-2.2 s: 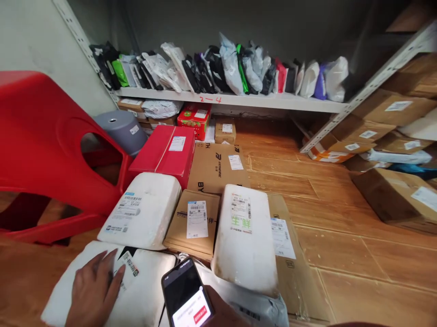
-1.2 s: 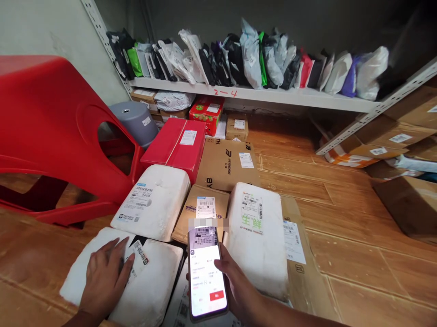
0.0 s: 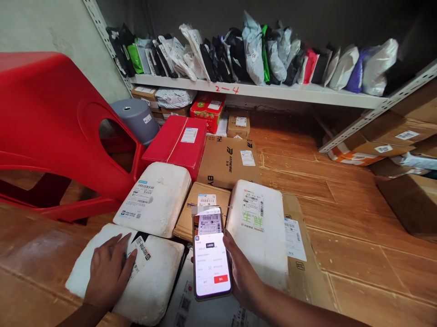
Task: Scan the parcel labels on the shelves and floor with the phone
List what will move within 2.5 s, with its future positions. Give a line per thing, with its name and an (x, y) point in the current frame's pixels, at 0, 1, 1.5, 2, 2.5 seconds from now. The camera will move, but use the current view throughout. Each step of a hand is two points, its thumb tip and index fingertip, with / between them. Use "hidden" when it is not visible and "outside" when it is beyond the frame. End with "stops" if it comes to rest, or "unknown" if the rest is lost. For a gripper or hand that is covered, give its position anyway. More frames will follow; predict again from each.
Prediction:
black smartphone: (210, 254) (211, 255) (209, 250) (200, 278) (201, 281)
right hand: (222, 234)/(208, 231) (210, 274)/(209, 235) (212, 282)/(207, 234) (211, 311)/(195, 256) (210, 321)/(194, 259)

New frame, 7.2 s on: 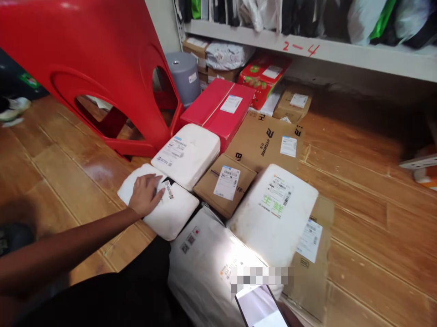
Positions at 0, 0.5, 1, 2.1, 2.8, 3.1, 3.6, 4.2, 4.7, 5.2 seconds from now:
black smartphone: hidden outside outside outside outside outside outside outside outside (294, 324)
left hand: (164, 188)/(161, 176) (167, 189)/(161, 175) (169, 192)/(162, 175) (174, 192)/(163, 175) (170, 190)/(163, 175) (169, 191)/(162, 174) (171, 191)/(162, 175) stops

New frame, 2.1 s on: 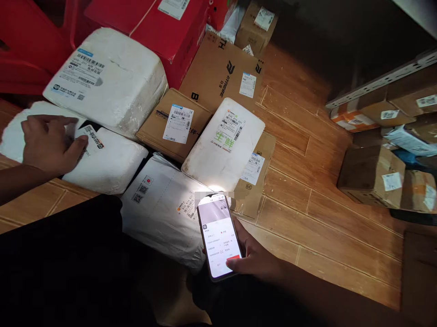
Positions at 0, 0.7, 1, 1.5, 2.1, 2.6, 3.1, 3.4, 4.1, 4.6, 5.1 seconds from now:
black smartphone: (220, 237) (230, 248) (236, 268) (227, 270) (227, 271) (222, 253) (226, 224) (228, 220) (228, 216) (225, 213) (223, 213)
right hand: (226, 267)/(216, 213) (242, 279)/(219, 227) (261, 310)/(224, 253) (254, 321)/(212, 250) outside/(213, 249) (242, 295)/(212, 227) (229, 230)/(223, 208) (230, 218)/(225, 206) (229, 214)/(228, 202) (224, 225)/(226, 201) (221, 227)/(226, 200)

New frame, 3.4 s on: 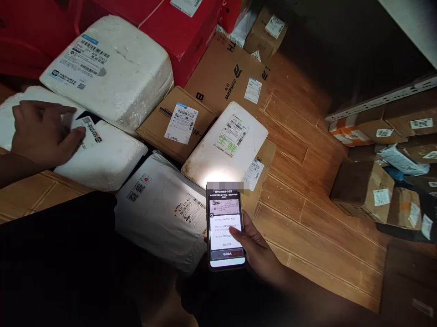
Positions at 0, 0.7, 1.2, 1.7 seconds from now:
black smartphone: (226, 227) (226, 223) (223, 219) (221, 219)
right hand: (229, 226)/(224, 212) (228, 222)/(227, 208) (222, 232)/(224, 206) (219, 234)/(224, 205)

